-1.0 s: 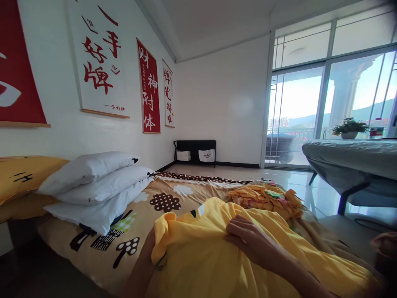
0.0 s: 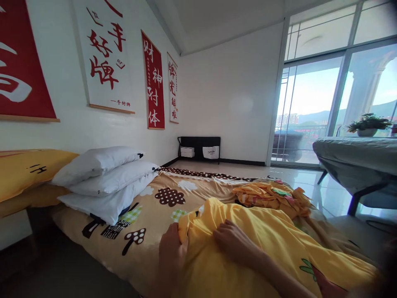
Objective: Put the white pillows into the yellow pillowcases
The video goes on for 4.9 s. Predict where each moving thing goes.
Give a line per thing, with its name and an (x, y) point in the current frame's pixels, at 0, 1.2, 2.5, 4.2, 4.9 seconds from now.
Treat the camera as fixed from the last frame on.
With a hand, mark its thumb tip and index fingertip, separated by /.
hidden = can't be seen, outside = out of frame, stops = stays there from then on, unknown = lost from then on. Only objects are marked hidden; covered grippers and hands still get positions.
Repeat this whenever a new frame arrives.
yellow cartoon pillowcase: (254, 248) (248, 246) (251, 248) (244, 248) (228, 210)
left hand: (185, 232)/(184, 232) (170, 225)/(169, 223) (171, 227)/(169, 224) (163, 242)/(168, 235) (141, 154)/(135, 156)
right hand: (217, 241)/(218, 246) (180, 213)/(179, 214) (182, 238)/(186, 239) (210, 212)/(200, 207) (228, 170)/(226, 169)

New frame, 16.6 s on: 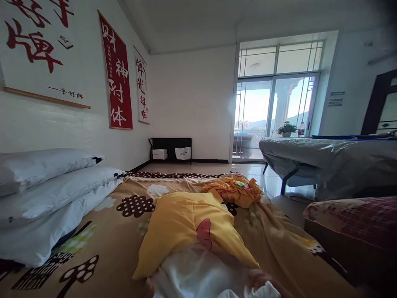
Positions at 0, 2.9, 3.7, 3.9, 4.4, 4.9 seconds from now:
yellow cartoon pillowcase: (186, 225) (190, 220) (188, 217) (189, 214) (190, 207) (186, 206)
white pillow: hidden hidden hidden (203, 264) (204, 250) (213, 248)

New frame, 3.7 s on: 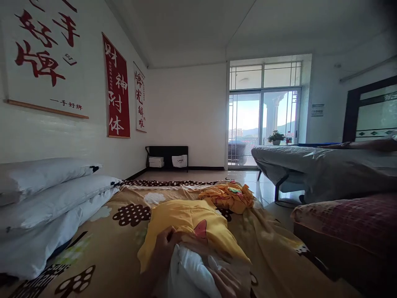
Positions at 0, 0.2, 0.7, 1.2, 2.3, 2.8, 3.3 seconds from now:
yellow cartoon pillowcase: (185, 223) (186, 220) (186, 214) (183, 213) hidden (181, 212) (187, 212)
white pillow: hidden (198, 266) (199, 253) (208, 251) (211, 247) (215, 248) (217, 253)
left hand: (178, 232)/(176, 243) (177, 232)/(176, 239) (172, 244)/(175, 236) (178, 235)/(179, 221) unknown

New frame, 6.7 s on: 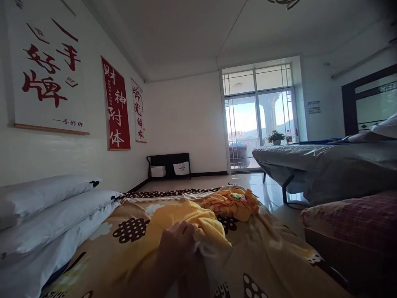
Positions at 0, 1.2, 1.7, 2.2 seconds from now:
yellow cartoon pillowcase: (185, 222) (176, 233) (178, 196) (191, 215)
white pillow: (208, 261) hidden hidden (180, 244)
left hand: (186, 235)/(192, 237) (145, 255)/(146, 264) (136, 215)/(137, 229) (121, 210)/(121, 213)

